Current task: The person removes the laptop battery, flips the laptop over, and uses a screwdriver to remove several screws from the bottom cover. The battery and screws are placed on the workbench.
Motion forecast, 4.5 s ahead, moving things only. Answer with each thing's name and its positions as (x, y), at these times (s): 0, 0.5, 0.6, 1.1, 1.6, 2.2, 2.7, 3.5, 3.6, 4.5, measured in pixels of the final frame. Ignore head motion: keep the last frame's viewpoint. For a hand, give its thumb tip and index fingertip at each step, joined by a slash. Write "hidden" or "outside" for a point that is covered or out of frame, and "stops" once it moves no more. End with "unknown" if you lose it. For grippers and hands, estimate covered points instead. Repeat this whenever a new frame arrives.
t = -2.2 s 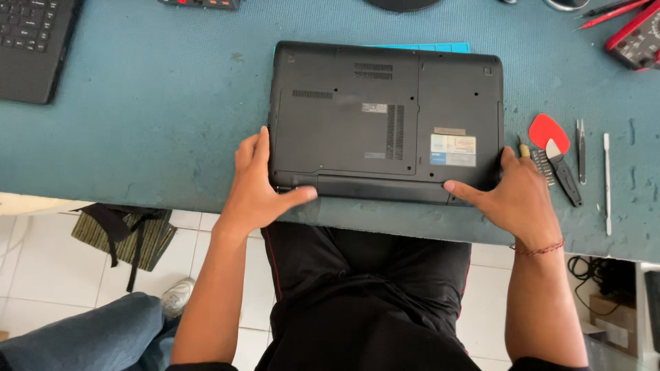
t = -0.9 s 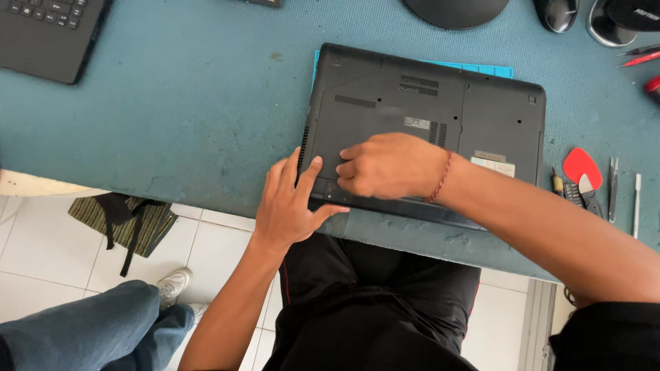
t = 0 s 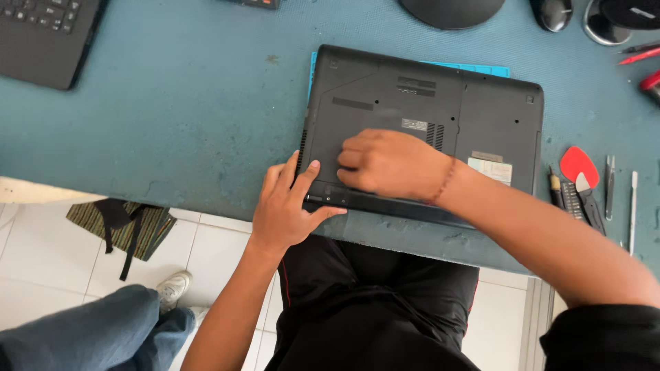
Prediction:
left hand: (344, 209)/(316, 164) (354, 211)/(313, 147) (358, 211)/(313, 143) (357, 209)/(322, 153) (362, 206)/(339, 162) (393, 220)/(395, 191) (419, 206)/(431, 200) (411, 212)/(419, 202) (406, 218)/(389, 193) (382, 213)/(372, 189)
right hand: (348, 173)/(355, 174) (539, 214)/(542, 203) (530, 214)/(534, 208) (495, 208)/(542, 203) (501, 203)/(532, 209) (498, 207)/(525, 218) (496, 207)/(523, 220) (488, 214)/(524, 217) (488, 212)/(526, 210) (485, 211)/(530, 205)

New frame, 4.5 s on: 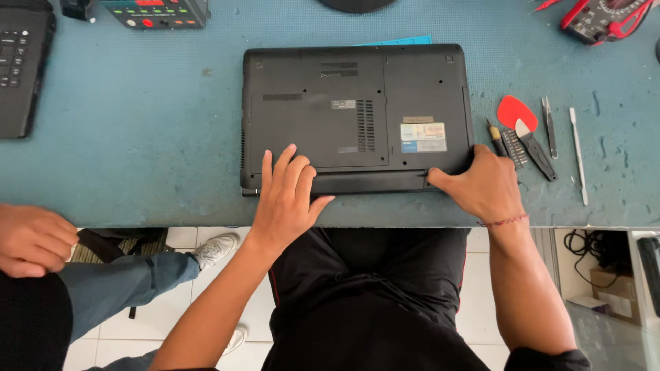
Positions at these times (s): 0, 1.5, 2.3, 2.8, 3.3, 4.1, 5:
long black laptop battery: (359, 182) (355, 185) (355, 190) (358, 189) (358, 192) (377, 227) (374, 164)
left hand: (331, 195)/(313, 173) (341, 182)/(339, 194) (337, 195)/(333, 187) (330, 212)/(322, 216) (317, 187)/(321, 184) (339, 227)/(332, 205) (351, 184)/(348, 174)
right hand: (424, 173)/(471, 160) (429, 177)/(470, 177) (429, 174)/(469, 173) (429, 176)/(469, 175) (429, 173)/(468, 175) (450, 165)/(487, 147) (427, 138)/(426, 117)

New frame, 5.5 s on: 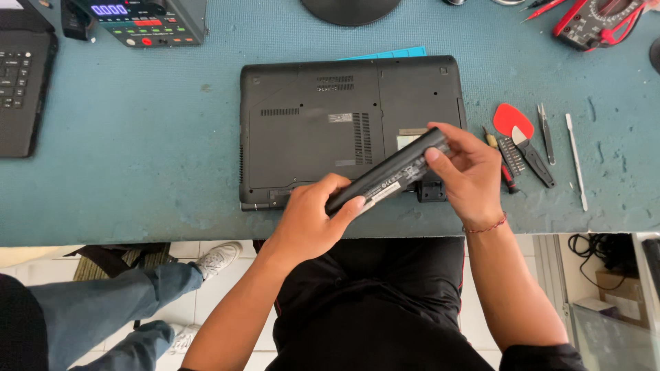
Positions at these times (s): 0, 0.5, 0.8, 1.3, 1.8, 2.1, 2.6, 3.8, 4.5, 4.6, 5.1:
long black laptop battery: (384, 173) (373, 198) (366, 187) (179, 140) (204, 139) (204, 142) (202, 148) stops
left hand: (361, 198)/(355, 191) (347, 182)/(368, 218) (346, 199)/(351, 203) (180, 162)/(176, 160) (198, 158)/(198, 158) (199, 158)/(191, 155) (176, 158)/(163, 151) (280, 185)/(240, 156) (267, 143)/(243, 130) (267, 147)/(243, 146) (278, 133)/(244, 122)
right hand: (428, 149)/(433, 126) (409, 146)/(414, 139) (424, 143)/(428, 129) (440, 155)/(454, 144) (440, 157)/(455, 144) (441, 158)/(456, 145) (445, 160)/(462, 143) (447, 169)/(473, 142) (438, 133)/(464, 129) (434, 136)/(460, 131) (441, 133)/(467, 132)

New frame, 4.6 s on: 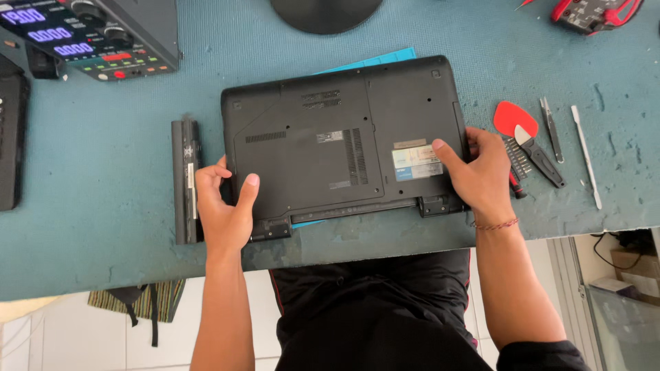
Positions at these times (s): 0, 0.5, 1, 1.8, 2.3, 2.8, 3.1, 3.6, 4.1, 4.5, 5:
left hand: (254, 179)/(229, 179) (263, 162)/(227, 153) (263, 165)/(220, 146) (263, 161)/(232, 153) (264, 162)/(234, 154) (259, 165)/(241, 152) (257, 166)/(240, 153) (259, 226)/(254, 203) (307, 267)/(285, 244) (311, 270)/(291, 249) (264, 242)/(249, 244)
right hand: (430, 145)/(458, 136) (438, 142)/(465, 136) (442, 145)/(466, 137) (440, 180)/(471, 138) (426, 234)/(431, 218) (429, 234)/(432, 218) (440, 230)/(446, 217) (439, 223)/(444, 218) (442, 221)/(443, 220) (445, 222)/(446, 221) (450, 219)/(459, 229)

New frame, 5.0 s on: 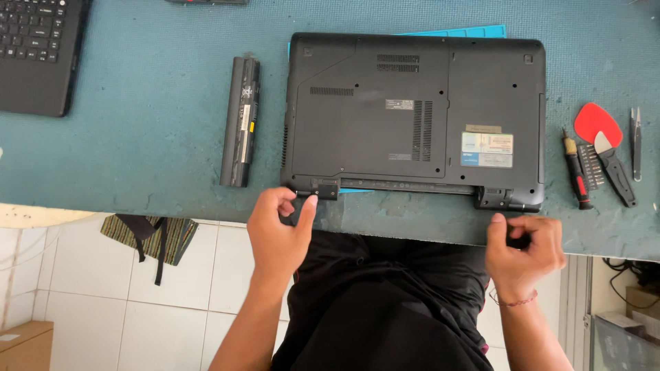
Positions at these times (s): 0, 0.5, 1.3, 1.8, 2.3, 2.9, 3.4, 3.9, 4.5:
black ASUS laptop: (416, 116) (416, 116) (416, 116) (411, 113) (474, 15) (452, 110) (443, 139) (448, 149) (449, 166)
left hand: (311, 199)/(294, 199) (306, 200)/(286, 202) (307, 136)/(274, 119) (313, 86)/(276, 96) (298, 42)/(271, 0) (311, 120)/(280, 79) (323, 199)/(309, 141) (440, 220)/(439, 197) (438, 220)/(423, 240)
right hand: (502, 216)/(511, 227) (512, 208)/(520, 227) (534, 151)/(571, 139) (517, 118)/(527, 127) (619, 54)/outside (533, 155)/(539, 131) (472, 197)/(465, 190) (467, 197)/(476, 230) (462, 207)/(476, 240)

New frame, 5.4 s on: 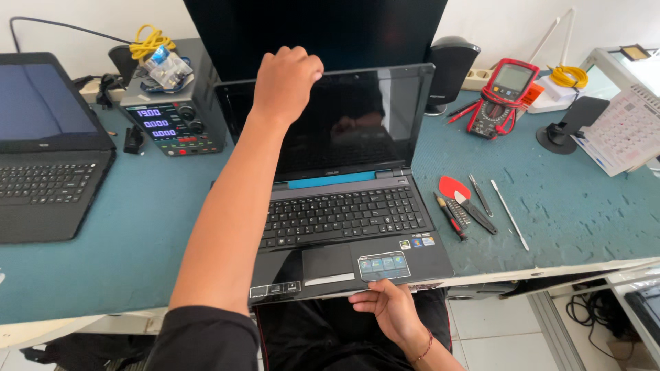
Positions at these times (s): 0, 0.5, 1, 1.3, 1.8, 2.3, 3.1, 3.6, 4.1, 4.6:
black ASUS laptop: (335, 196) (334, 192) (335, 191) (336, 194) (335, 197) (338, 187) (359, 173) (348, 226) (347, 249) (347, 240)
left hand: (312, 70)/(317, 75) (300, 94)/(299, 71) (261, 210)/(247, 205) (256, 206)/(250, 223) (265, 189)/(248, 193) (268, 176)/(249, 169) (243, 121)/(242, 123) (239, 154)/(229, 149) (227, 224)/(251, 210) (248, 256)/(267, 247)
right hand: (371, 284)/(375, 293) (369, 286)/(366, 285) (367, 287)/(366, 293) (368, 306)/(368, 323) (403, 182)/(414, 183) (416, 164)/(416, 160) (458, 113)/(456, 94) (445, 153)/(456, 135) (462, 201)/(448, 196) (456, 237)/(437, 229)

